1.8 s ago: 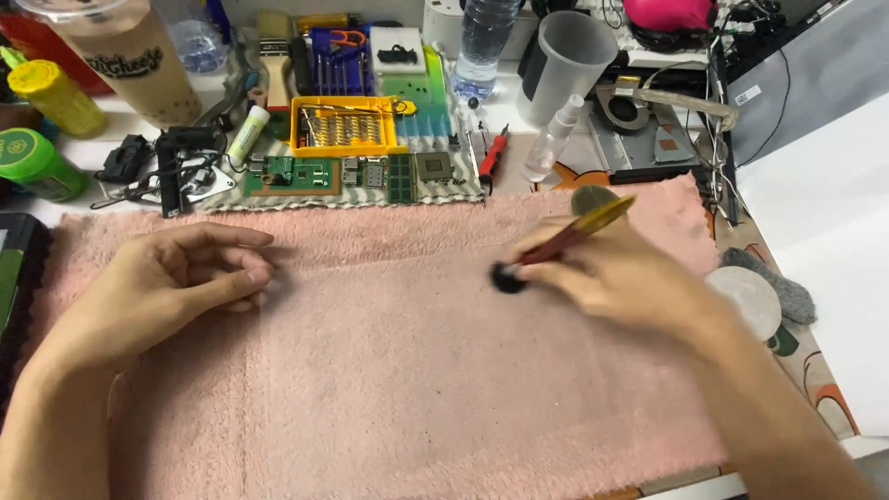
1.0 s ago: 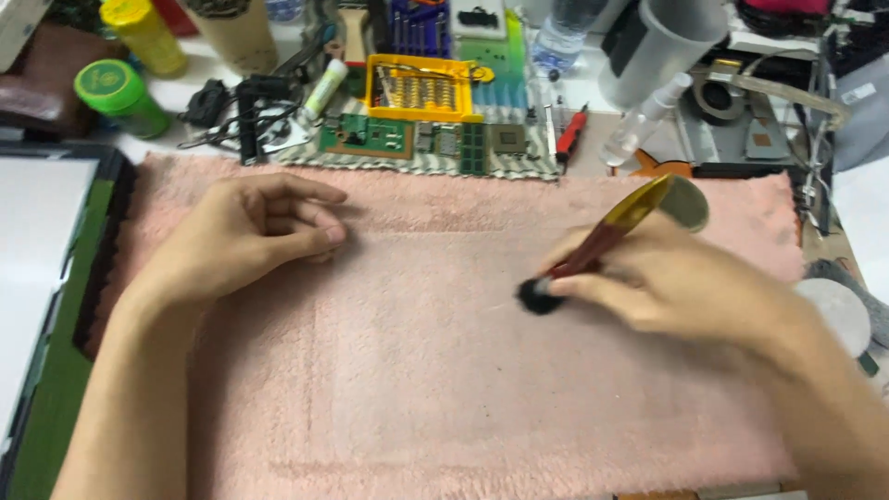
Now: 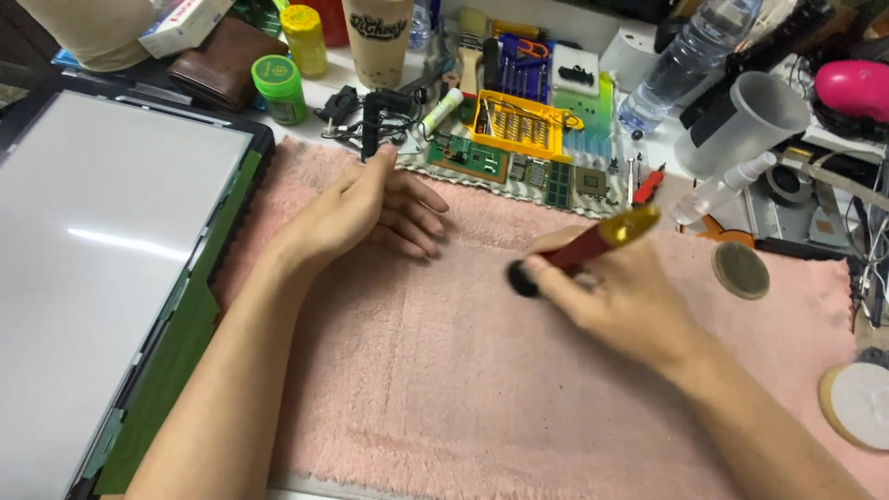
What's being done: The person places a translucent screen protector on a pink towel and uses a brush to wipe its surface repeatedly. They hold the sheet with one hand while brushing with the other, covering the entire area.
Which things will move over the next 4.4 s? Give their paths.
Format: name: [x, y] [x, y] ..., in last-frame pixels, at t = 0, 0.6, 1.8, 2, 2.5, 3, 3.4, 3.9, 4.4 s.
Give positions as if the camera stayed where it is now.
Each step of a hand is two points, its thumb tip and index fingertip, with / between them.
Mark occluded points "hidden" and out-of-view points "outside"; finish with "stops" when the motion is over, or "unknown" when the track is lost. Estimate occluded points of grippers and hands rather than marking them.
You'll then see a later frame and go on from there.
red and gold handled brush: [579, 250] [513, 245] [506, 295] [527, 306] [554, 307] [621, 312] [637, 336] [683, 327] [727, 355]
translucent screen protector sheet: [556, 364] [547, 369] [563, 360] [564, 357] [575, 354] [573, 361] [562, 358] [551, 361] [539, 365]
left hand: [392, 139]/[446, 218] [411, 164]/[451, 204] [413, 182]/[449, 206] [431, 201]/[448, 207] [431, 238]/[446, 209] [426, 236]/[441, 209] [420, 240]/[436, 210] [412, 241]/[431, 208] [399, 238]/[418, 204]
right hand: [531, 273]/[525, 280] [462, 270]/[451, 260] [467, 335]/[466, 341] [481, 332]/[472, 327] [515, 330]/[503, 321] [569, 341]/[545, 327] [585, 361]/[562, 358] [631, 354]/[609, 349] [675, 378]/[641, 369]

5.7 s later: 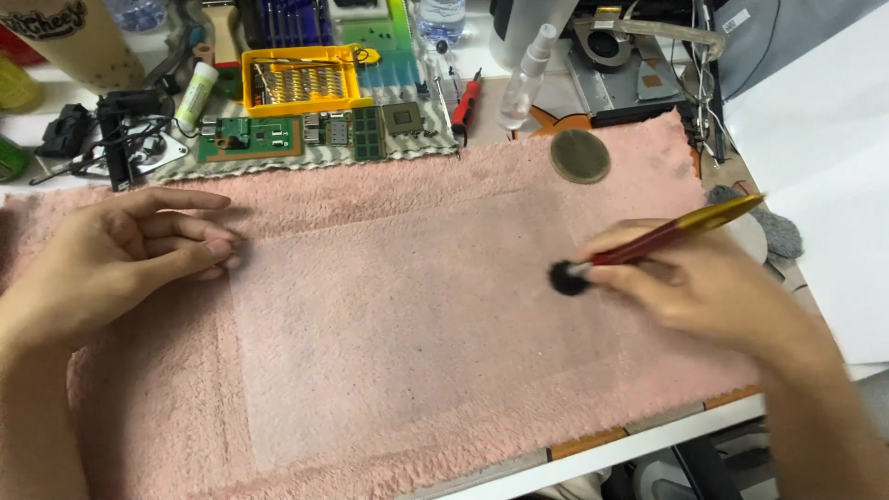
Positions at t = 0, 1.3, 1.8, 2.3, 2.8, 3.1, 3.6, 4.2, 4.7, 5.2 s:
red and gold handled brush: [653, 242] [560, 281] [506, 318] [459, 330] [421, 339] [378, 313] [316, 356] [329, 398] [358, 357] [373, 347]
translucent screen protector sheet: [424, 319] [430, 317] [426, 315] [428, 311] [422, 315] [416, 317] [407, 332] [411, 329] [413, 316] [439, 309]
left hand: [213, 255]/[225, 210] [219, 249]/[236, 210] [220, 251]/[235, 207] [225, 249]/[237, 209] [226, 248]/[238, 208] [226, 247]/[239, 210] [227, 249]/[238, 210] [226, 252]/[238, 208] [223, 253]/[234, 211] [229, 247]/[240, 208]
right hand: [603, 289]/[582, 286] [516, 307]/[495, 300] [462, 344]/[444, 338] [425, 357]/[409, 359] [385, 369]/[379, 372] [344, 346]/[336, 341] [280, 390]/[275, 380] [280, 446]/[276, 437] [307, 416]/[305, 402] [336, 390]/[326, 385]

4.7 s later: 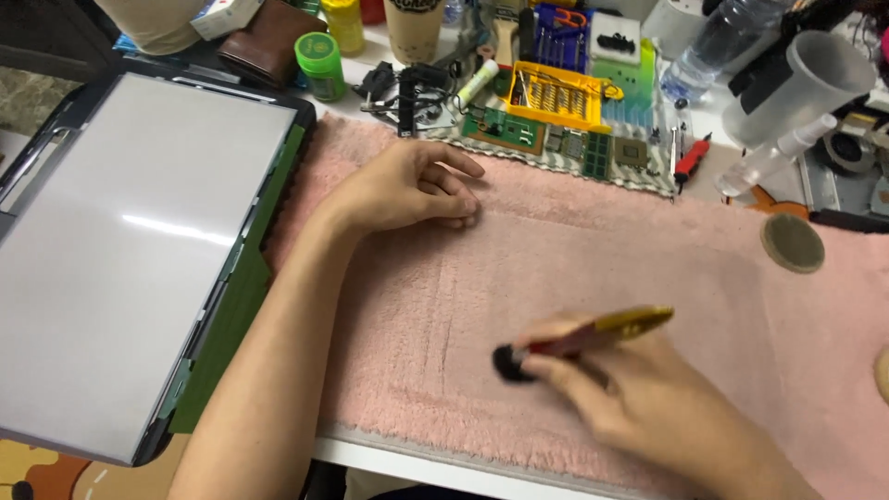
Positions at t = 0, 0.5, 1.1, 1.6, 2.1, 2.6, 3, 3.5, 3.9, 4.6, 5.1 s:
red and gold handled brush: [581, 337] [592, 335] [589, 388] [704, 398] [794, 390] [836, 390] [844, 404] outside [596, 334] [796, 372] outside
translucent screen protector sheet: [608, 325] [626, 329] [611, 326] [603, 325] [600, 329] [591, 331] [568, 324] [569, 322] [604, 323] [594, 321] [606, 320]
left hand: [473, 212]/[484, 183] [474, 209]/[486, 181] [471, 210]/[485, 181] [468, 209]/[483, 183] [468, 211]/[483, 185] [463, 211]/[480, 183] [450, 206]/[472, 179] [454, 204]/[471, 173] [478, 203]/[484, 174] [472, 207]/[480, 180] [485, 205]/[490, 181]
right hand: [527, 367]/[509, 357] [553, 356]/[536, 350] [579, 398]/[555, 403] [664, 407]/[629, 404] [729, 407]/[691, 397] [776, 399]/[741, 389] [802, 411]/[762, 406] [841, 396]/[801, 383] [537, 347]/[523, 336] [727, 380]/[729, 373] [805, 388]/[793, 388]

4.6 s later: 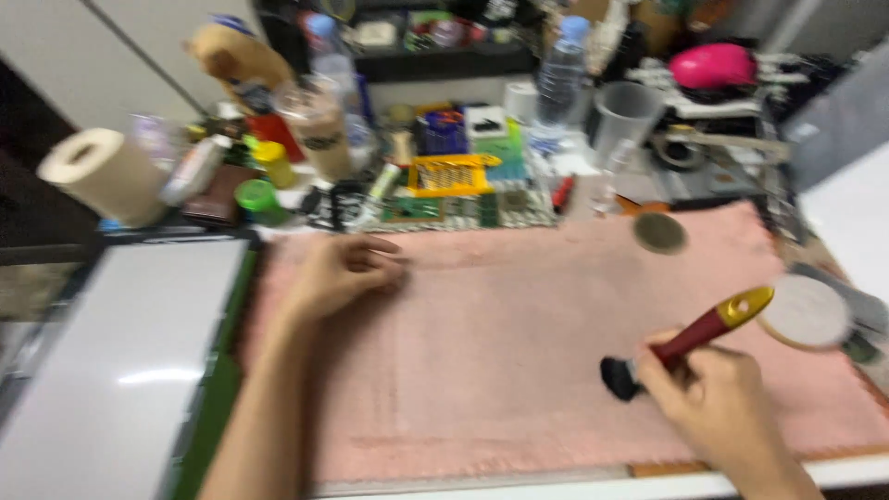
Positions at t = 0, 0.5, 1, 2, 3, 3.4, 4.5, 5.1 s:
red and gold handled brush: [688, 339] [741, 335] [442, 351] [731, 304] [747, 290] [448, 300] [434, 276] [684, 230]
right hand: [640, 362]/[644, 357] [680, 348]/[677, 351] [420, 368]/[419, 372] [675, 325]/[678, 317] [685, 314]/[689, 307] [421, 327]/[421, 338] [418, 304]/[413, 308] [652, 251]/[653, 249]

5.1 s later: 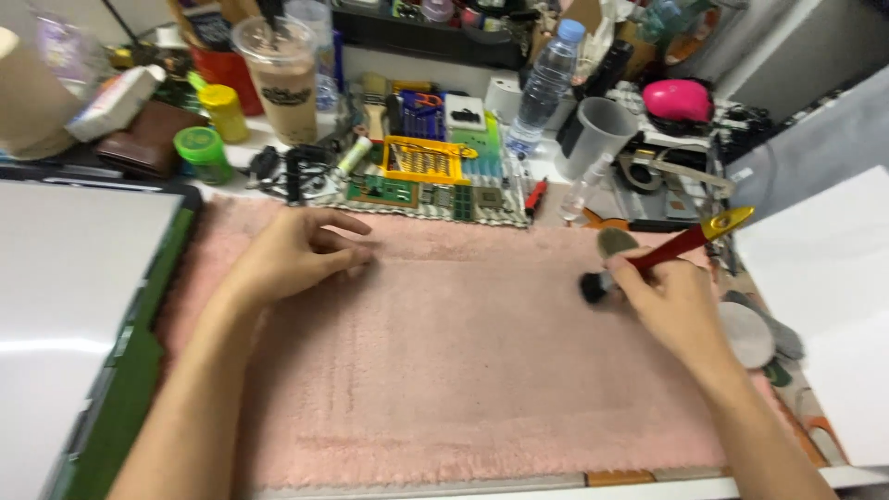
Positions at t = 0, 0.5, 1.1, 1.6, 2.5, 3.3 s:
red and gold handled brush: [665, 253] [480, 237] [769, 262] [670, 292] [670, 304] [670, 304]
translucent screen protector sheet: [486, 340] [477, 343] [501, 349] [486, 346] [477, 339] [455, 353]
round olive-brown pad: [617, 244] [617, 244] [617, 244] [617, 244] [620, 250] [476, 281]
left hand: [361, 257]/[370, 232] [355, 221]/[370, 231] [376, 270]/[390, 250] [363, 236]/[384, 230] [355, 240]/[377, 237] [348, 282]/[351, 251]
right hand: [616, 267]/[614, 266] [443, 252]/[437, 260] [716, 275]/[697, 296] [658, 309]/[685, 302] [609, 273]/[613, 231] [465, 312]/[476, 283]

